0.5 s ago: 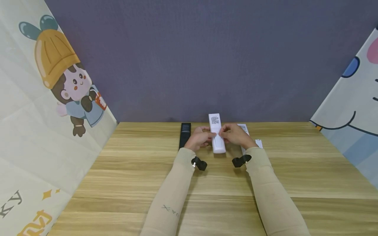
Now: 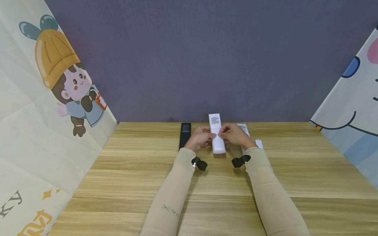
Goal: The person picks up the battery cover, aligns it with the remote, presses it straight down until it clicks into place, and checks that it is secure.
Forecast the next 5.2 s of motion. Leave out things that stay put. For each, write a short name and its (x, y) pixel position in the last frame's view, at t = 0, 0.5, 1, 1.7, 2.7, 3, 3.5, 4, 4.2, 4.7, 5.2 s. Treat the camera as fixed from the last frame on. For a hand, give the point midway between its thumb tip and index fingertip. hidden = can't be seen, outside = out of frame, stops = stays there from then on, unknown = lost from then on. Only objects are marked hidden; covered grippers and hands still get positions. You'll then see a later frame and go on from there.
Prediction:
left hand: (216, 133) (216, 134) (216, 134) (215, 136) stops

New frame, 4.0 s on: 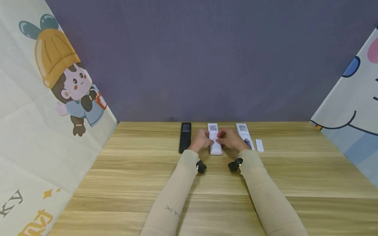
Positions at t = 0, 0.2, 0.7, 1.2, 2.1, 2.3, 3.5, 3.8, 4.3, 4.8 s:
white remote control: (245, 137) (245, 137) (245, 137) (245, 137) (245, 137) (245, 137) (245, 137) (245, 137) (257, 139) (257, 138)
left hand: (213, 140) (213, 138) (213, 138) (214, 138) (214, 139) (215, 136) (243, 137) (246, 140) (248, 139) (248, 136)
right hand: (219, 140) (220, 140) (219, 140) (220, 139) (234, 134) (245, 131) (263, 140) stops

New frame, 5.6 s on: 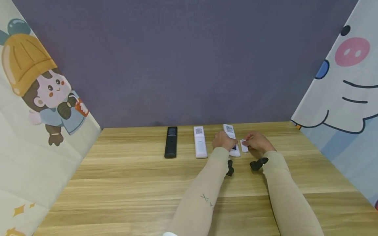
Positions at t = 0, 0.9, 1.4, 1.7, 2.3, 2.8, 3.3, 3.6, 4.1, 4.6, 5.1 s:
white battery cover: (244, 146) (246, 137) (247, 137) (248, 137) (248, 137) (246, 138) (246, 133) (248, 130) (244, 129) (239, 132) (236, 135)
left hand: (234, 141) (232, 139) (230, 139) (230, 138) (231, 135) (230, 135) (230, 132) stops
right hand: (246, 143) (249, 134) (251, 135) (251, 135) (251, 134) (251, 134) (252, 130) (253, 127) (249, 124) (244, 127) (242, 130)

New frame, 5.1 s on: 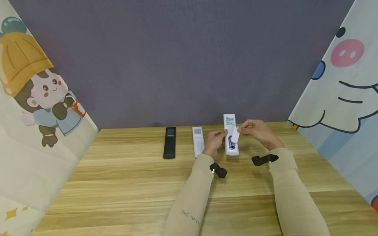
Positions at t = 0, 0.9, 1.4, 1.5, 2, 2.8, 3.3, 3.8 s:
white battery cover: (235, 135) (233, 140) (232, 142) stops
right hand: (241, 131) (237, 135) (236, 137) stops

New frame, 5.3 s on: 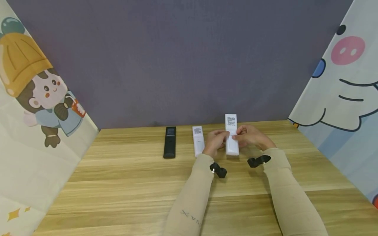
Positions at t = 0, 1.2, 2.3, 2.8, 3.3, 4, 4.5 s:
left hand: (231, 131) (231, 133) (231, 134) (230, 136) (231, 140) stops

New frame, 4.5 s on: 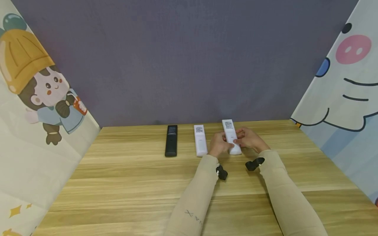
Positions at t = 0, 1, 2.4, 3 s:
left hand: (233, 142) (233, 143) (234, 144) (235, 154)

